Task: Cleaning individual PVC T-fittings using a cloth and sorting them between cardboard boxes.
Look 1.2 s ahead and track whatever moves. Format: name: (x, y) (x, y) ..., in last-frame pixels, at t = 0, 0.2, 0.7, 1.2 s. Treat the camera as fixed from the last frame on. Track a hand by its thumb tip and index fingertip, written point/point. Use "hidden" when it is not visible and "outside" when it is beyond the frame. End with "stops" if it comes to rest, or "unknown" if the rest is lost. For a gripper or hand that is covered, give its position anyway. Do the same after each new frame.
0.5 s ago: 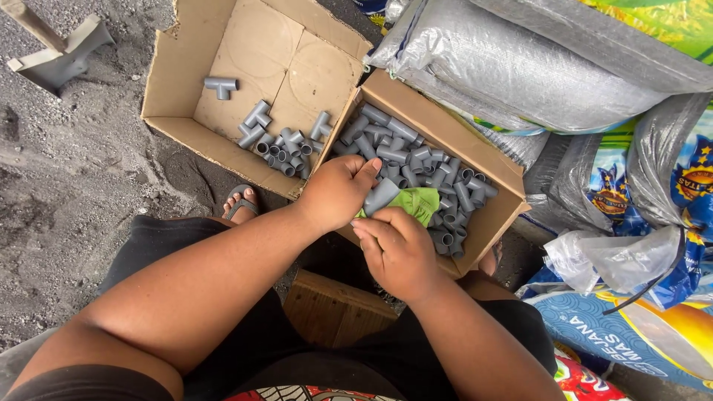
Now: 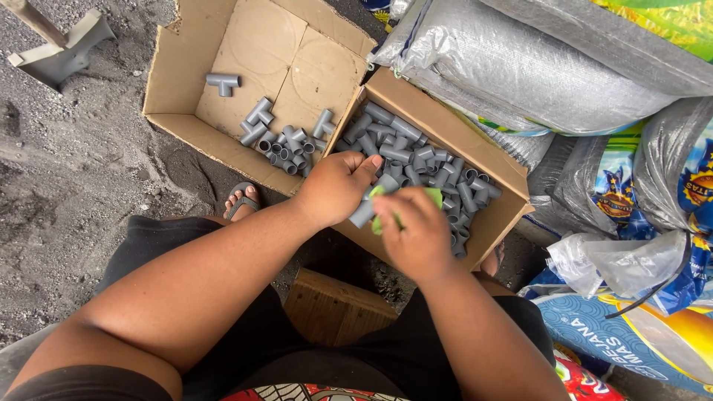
gray PVC T-fitting: (371, 202) (363, 188) (302, 131) (282, 144)
lime green cloth: (405, 204) (405, 200) (416, 181) (487, 163)
left hand: (373, 154)/(372, 181) (363, 148)/(359, 173) (300, 134)/(293, 130) (282, 152)/(282, 144)
right hand: (384, 205)/(374, 199) (422, 170)/(417, 160) (444, 136)/(457, 123) (551, 154)/(566, 129)

